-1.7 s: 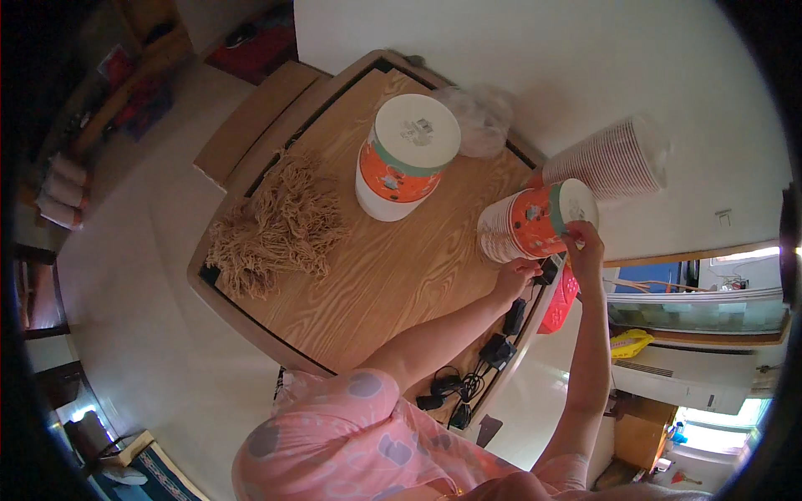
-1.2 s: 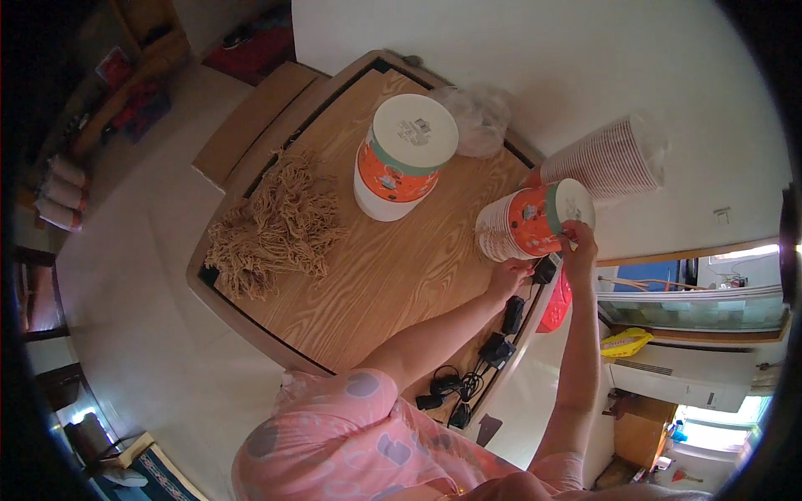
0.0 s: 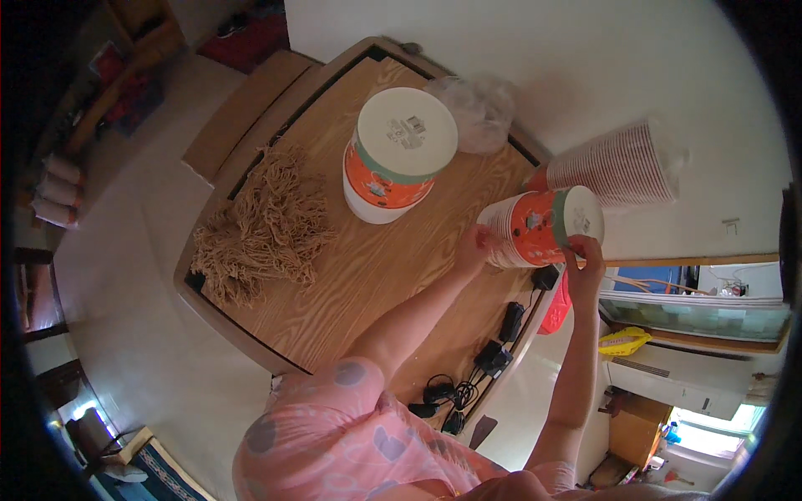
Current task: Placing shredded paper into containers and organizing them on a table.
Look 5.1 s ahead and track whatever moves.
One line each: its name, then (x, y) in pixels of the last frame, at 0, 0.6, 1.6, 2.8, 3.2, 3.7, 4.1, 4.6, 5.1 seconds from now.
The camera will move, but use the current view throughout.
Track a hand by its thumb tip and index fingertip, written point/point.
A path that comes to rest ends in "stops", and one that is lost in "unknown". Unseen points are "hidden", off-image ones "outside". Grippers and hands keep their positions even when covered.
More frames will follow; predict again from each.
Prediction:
left hand: (492, 239)/(489, 235) (493, 240)/(491, 238) (493, 242)/(488, 229) (495, 239)/(493, 233) (496, 239)/(494, 227) (474, 222)/(477, 198) (473, 231)/(482, 208) (484, 237)/(495, 205) (478, 235)/(479, 233)
right hand: (567, 250)/(573, 241) (568, 251)/(573, 240) (566, 250)/(571, 240) (568, 249)/(572, 238) (567, 247)/(572, 237) (566, 245)/(571, 234) (576, 250)/(583, 238) (521, 268)/(538, 252) (516, 279)/(522, 276)

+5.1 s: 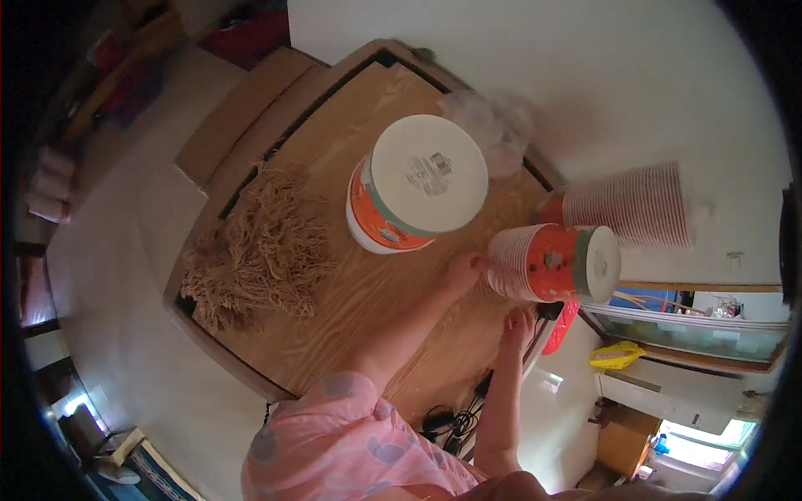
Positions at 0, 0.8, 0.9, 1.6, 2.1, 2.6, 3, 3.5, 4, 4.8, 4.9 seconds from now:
stack of orange paper buckets with twine handles: (550, 263) (552, 262) (554, 263) (550, 257) (517, 287) (513, 288) (513, 286) (520, 287) (519, 289) (517, 272) (518, 272)
left hand: (485, 264)/(486, 260) (492, 262)/(488, 260) (494, 263)/(490, 261) (483, 258)/(484, 259) (476, 279)/(478, 272) (476, 287)/(474, 280) (469, 284)/(471, 275) (473, 276)/(476, 271) (470, 277)/(474, 271) (471, 280)/(476, 280) (473, 281)/(476, 280)
right hand: (521, 310)/(527, 306) (514, 301)/(512, 297) (517, 302)/(515, 299) (590, 281)/(599, 265) (573, 306)/(583, 298) (571, 302)/(580, 297) (568, 300)/(582, 292) (485, 325)/(502, 298) (495, 329)/(504, 299) (501, 320)/(507, 317) (502, 320)/(508, 317)

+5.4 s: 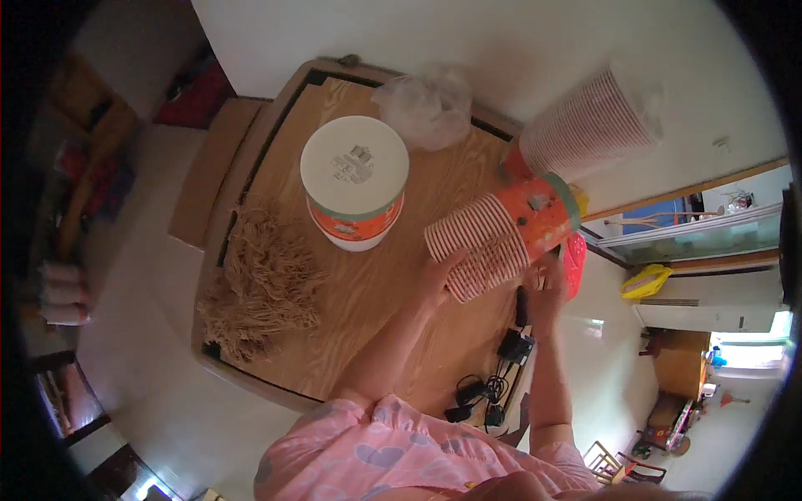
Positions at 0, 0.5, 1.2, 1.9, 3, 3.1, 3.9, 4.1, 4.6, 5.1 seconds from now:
stack of orange paper buckets with twine handles: (503, 235) (527, 229) (513, 224) (508, 222) (518, 215) stops
left hand: (463, 253)/(466, 250) (471, 259)/(480, 258) (460, 276)/(456, 278) (472, 275)/(470, 273) (450, 284)/(450, 281) (448, 281)/(449, 279) (487, 260)/(489, 266) (488, 257)/(489, 263) (494, 263)/(494, 266) (497, 270)/(496, 272)
right hand: (527, 270)/(540, 255) (591, 221)/(602, 219) (554, 218)/(567, 212) (534, 216)/(550, 205) (502, 274)/(495, 273) (502, 272)/(494, 270) (537, 259)/(534, 259) (523, 259)/(520, 259) (517, 265)/(514, 262) (547, 258)/(544, 257)

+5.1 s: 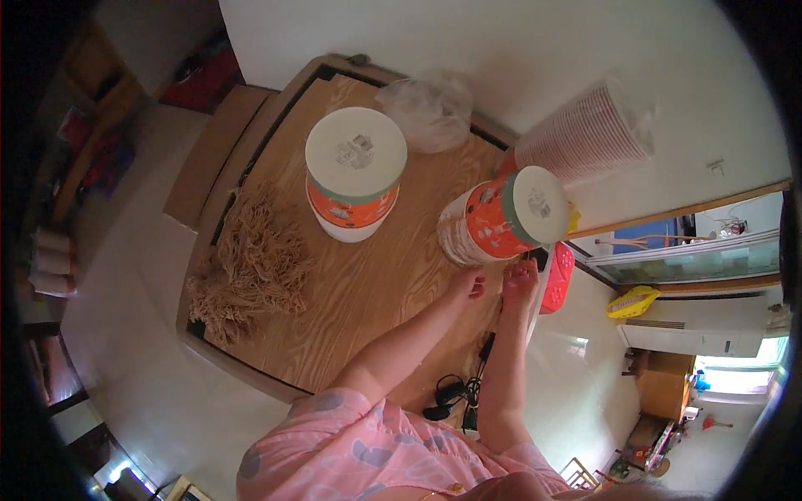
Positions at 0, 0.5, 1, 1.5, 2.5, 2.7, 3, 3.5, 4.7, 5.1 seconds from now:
stack of orange paper buckets with twine handles: (503, 218) (511, 222) (514, 232) (513, 232) (517, 232) (517, 232) (515, 231) (518, 232) (523, 231) (525, 232)
left hand: (480, 272)/(479, 274) (445, 246)/(437, 233) (478, 259)/(468, 225) (494, 266)/(479, 216) (484, 235)/(477, 236) (483, 232)/(480, 237) (480, 234)/(476, 238) (485, 233)/(481, 237) stops
right hand: (529, 263)/(527, 262) (540, 258)/(540, 254) (543, 252)/(554, 231) (541, 250)/(549, 229) (545, 253)/(555, 248) stops

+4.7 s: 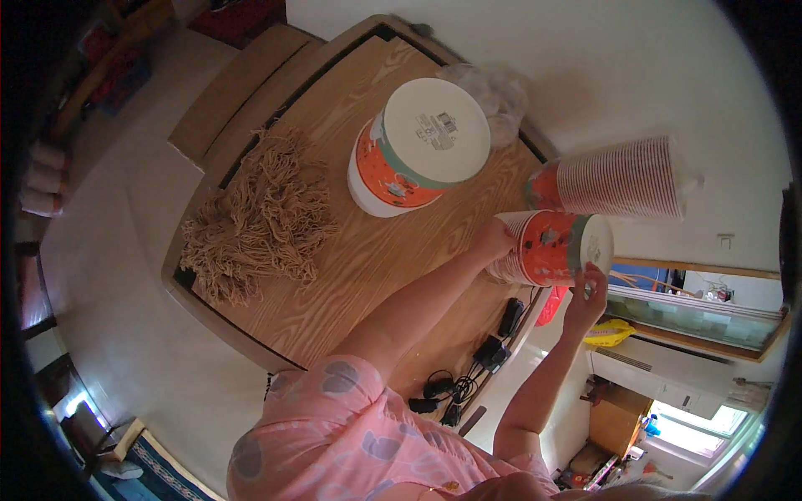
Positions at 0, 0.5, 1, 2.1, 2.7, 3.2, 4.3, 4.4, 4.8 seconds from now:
single orange paper bucket: (426, 142) (426, 142) (426, 142) (426, 142) (412, 135) (416, 132) (413, 308) (411, 314) (406, 316)
left hand: (512, 242)/(506, 243) (514, 245)/(510, 246) (353, 285)/(353, 284) (333, 191)/(334, 187) (345, 136)/(345, 142) (353, 138)/(347, 145) (259, 234)/(258, 230) (269, 225)/(266, 222) (270, 232)/(268, 233)
right hand: (579, 276)/(586, 277) (576, 279)/(584, 278) (572, 270)/(581, 264) (483, 228)/(483, 222) (442, 180)/(439, 180) (449, 179)/(448, 190) (394, 352)/(397, 351) (392, 359)/(395, 356) (444, 469)/(441, 461)

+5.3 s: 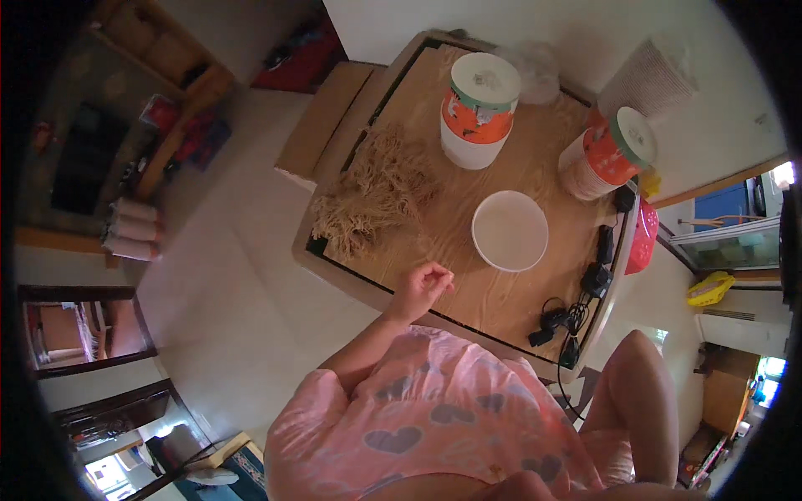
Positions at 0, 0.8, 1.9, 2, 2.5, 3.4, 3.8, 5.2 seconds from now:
piece of tan paper twine: (425, 242) (461, 286) (475, 278) (476, 278) (475, 278) (482, 272) (480, 276) (477, 279)
left hand: (450, 276)/(450, 280) (472, 289)/(469, 287) (489, 235)/(489, 236) (489, 232)/(489, 233) (464, 205)/(470, 201) (488, 229)/(486, 228) (484, 218)/(478, 225) (469, 215)/(476, 207)
right hand: (629, 431)/(623, 429) (477, 258)/(467, 264) (499, 244)/(500, 245) (499, 241)/(500, 243) (487, 218)/(488, 219) (494, 232)/(493, 232) (487, 230)/(488, 229) (481, 223)/(484, 223)

